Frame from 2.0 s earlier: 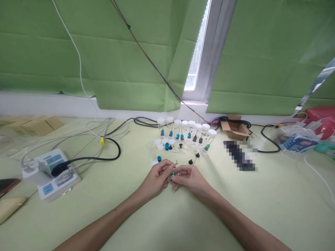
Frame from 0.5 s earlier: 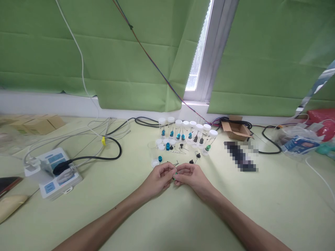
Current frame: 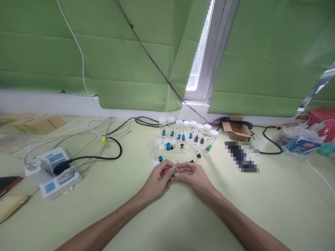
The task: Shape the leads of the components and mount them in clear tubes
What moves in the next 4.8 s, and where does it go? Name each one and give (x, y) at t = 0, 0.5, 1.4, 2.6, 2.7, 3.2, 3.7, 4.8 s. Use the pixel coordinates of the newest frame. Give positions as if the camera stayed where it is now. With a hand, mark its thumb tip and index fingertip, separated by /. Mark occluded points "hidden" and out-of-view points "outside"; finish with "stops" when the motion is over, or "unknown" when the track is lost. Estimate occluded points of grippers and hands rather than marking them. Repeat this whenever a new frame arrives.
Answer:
thin metal lead pin: hidden hidden (182, 161) (182, 164) (181, 164) (179, 167) (179, 168) (177, 170)
right hand: (176, 175)/(177, 169) (178, 170)/(177, 167) (185, 163)/(184, 163) (188, 159)/(186, 165) (188, 160)/(186, 166) (186, 162)/(184, 168) (186, 162)/(184, 169) (181, 168)/(179, 176)

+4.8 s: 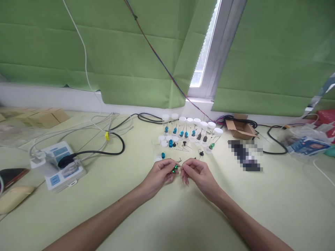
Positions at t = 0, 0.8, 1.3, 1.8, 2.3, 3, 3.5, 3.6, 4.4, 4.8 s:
left hand: (178, 162)/(179, 169) (178, 163)/(177, 168) (178, 164)/(178, 169) (179, 167)/(180, 165) (180, 168)/(180, 167) (179, 167)/(180, 166) (178, 165)/(178, 164) (176, 166)/(176, 163) (176, 168)/(179, 164) (177, 169)/(181, 167)
right hand: (184, 165)/(182, 172) (181, 171)/(180, 178) (180, 171)/(180, 177) (180, 171)/(178, 177) (183, 171)/(178, 173) (183, 170)/(183, 172) (184, 168)/(185, 175) (184, 167)/(185, 176) (187, 163)/(191, 173) (187, 161)/(186, 165)

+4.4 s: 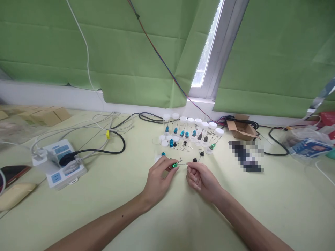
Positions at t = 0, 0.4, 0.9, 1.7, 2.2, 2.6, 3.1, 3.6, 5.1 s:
thin metal lead pin: (183, 165) (183, 165) (184, 166) (187, 167) (194, 163) (200, 160) (198, 161) (183, 166) hidden
left hand: (176, 168)/(180, 163) (177, 169)/(181, 166) (178, 168)/(181, 166) (180, 172)/(183, 171) (179, 170)/(182, 168) (178, 169)/(179, 167) (178, 169)/(179, 168) (178, 169)/(179, 169) (192, 153)/(198, 152)
right hand: (187, 163)/(191, 173) (188, 161)/(187, 165) (191, 159)/(190, 161) (194, 154)/(196, 166) (199, 150)/(199, 160) (207, 148)/(205, 159) (207, 148)/(203, 156) (186, 161)/(187, 167) (189, 161)/(186, 165)

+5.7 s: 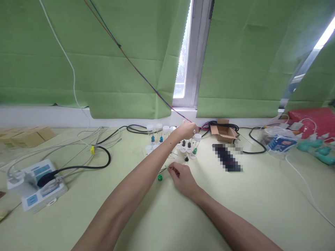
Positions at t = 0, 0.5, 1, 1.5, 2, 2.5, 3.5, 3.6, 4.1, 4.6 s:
clear white-capped tube with gray component: (191, 142) (194, 126) (169, 174) (172, 176) (167, 164) (168, 166) (169, 166) (169, 167) (171, 167) (176, 165)
left hand: (192, 133)/(198, 136) (192, 116)/(197, 113) (166, 155)/(172, 153) (170, 158)/(174, 158) (165, 143)/(167, 150) (167, 140)/(172, 146) (167, 140)/(173, 146) (167, 141)/(172, 146) (173, 149)/(174, 153) (176, 156)/(177, 161)
right hand: (171, 169)/(168, 174) (171, 167)/(170, 171) (173, 159)/(169, 169) (167, 176)/(171, 179) (164, 175)/(169, 175) (182, 156)/(179, 155) (174, 152)/(174, 150) (174, 153)/(174, 151) (170, 169)/(173, 156) (170, 174)/(168, 169)

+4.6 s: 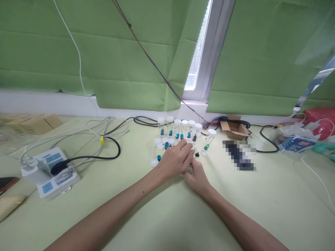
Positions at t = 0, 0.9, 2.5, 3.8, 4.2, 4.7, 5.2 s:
clear white-capped tube with gray component: (189, 160) (189, 161) (211, 145) stops
left hand: (191, 151)/(191, 155) (190, 153)/(193, 152) (207, 183)/(210, 186) (185, 192)/(189, 194) (164, 169)/(169, 163) (167, 172)/(174, 168) (167, 169)/(171, 170)
right hand: (182, 167)/(180, 163) (182, 169)/(180, 166) (204, 147)/(209, 140) (195, 151)/(193, 150) (191, 154)/(188, 154) (189, 157)/(185, 156) (189, 159)/(186, 158)

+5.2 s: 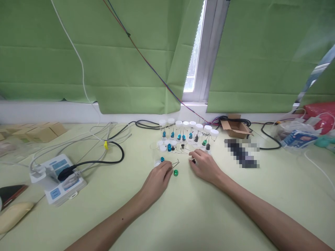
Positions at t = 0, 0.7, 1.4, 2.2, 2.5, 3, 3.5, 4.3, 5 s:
left hand: (171, 169)/(175, 171) (169, 172)/(173, 175) (172, 168)/(175, 169) (167, 165)/(170, 164) (170, 166)/(173, 167) (171, 167)/(174, 168) (172, 166)/(176, 162) (176, 169)/(179, 162) (177, 173)/(178, 174)
right hand: (192, 160)/(189, 158) (184, 169)/(180, 170) (187, 163)/(182, 166) (180, 172)/(177, 170) (183, 168)/(177, 167) (183, 167)/(177, 166) (183, 168)/(175, 161) (183, 167)/(182, 171) (185, 170)/(185, 173)

